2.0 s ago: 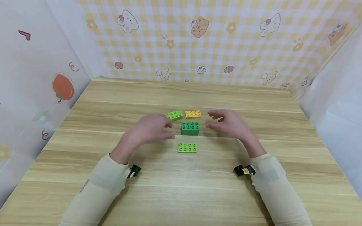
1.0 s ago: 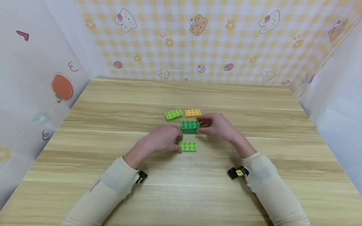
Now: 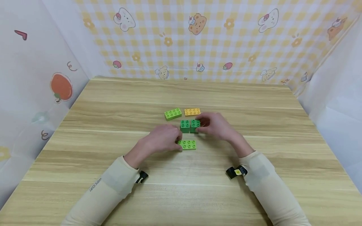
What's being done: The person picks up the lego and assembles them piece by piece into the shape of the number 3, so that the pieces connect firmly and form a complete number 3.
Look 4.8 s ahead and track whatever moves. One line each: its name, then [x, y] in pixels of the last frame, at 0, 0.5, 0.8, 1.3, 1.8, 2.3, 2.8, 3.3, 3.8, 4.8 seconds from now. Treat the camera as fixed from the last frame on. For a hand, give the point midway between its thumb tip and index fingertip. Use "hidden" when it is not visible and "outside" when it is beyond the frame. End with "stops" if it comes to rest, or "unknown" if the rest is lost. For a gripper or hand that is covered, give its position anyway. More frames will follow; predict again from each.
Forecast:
dark green square brick: [195, 126] [198, 126] [198, 128] [196, 133] [193, 137] [192, 138] stops
right hand: [193, 125] [197, 126] [197, 128] [195, 134] [192, 137] [191, 138] [190, 139] stops

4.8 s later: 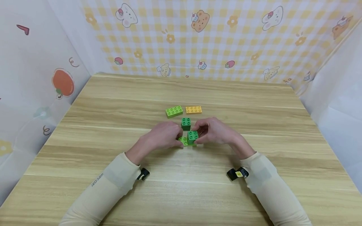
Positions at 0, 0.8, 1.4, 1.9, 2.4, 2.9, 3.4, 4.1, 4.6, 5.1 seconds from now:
left hand: [178, 146] [178, 146] [179, 146] [180, 146] [174, 127] [172, 109] [172, 110] stops

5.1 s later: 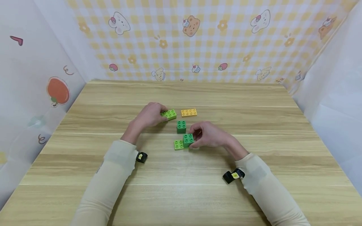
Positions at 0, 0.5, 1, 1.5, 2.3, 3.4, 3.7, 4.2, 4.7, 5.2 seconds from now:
lime green rectangular brick: [169, 115] [167, 114] [166, 113] [168, 114] [171, 118] [179, 127] [180, 128] [181, 130] [183, 133] [183, 134]
left hand: [165, 115] [165, 115] [163, 114] [164, 114] [168, 119] [176, 128] [177, 132] [179, 135] [179, 136] [180, 138]

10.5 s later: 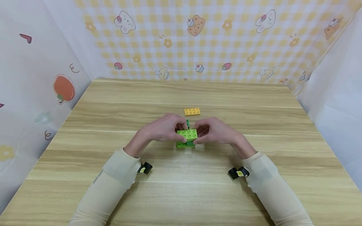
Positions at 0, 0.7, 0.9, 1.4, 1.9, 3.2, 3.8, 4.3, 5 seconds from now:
left hand: [183, 139] [183, 139] [183, 139] [183, 139] [185, 136] [184, 121] [184, 126] stops

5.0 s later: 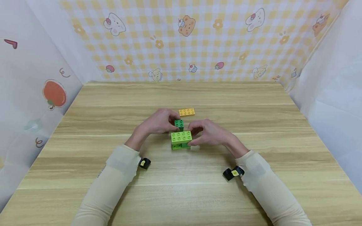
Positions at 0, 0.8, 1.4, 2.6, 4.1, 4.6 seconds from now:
dark green square brick: [179, 125] [179, 124] [180, 123] [182, 122] [184, 128] [184, 129]

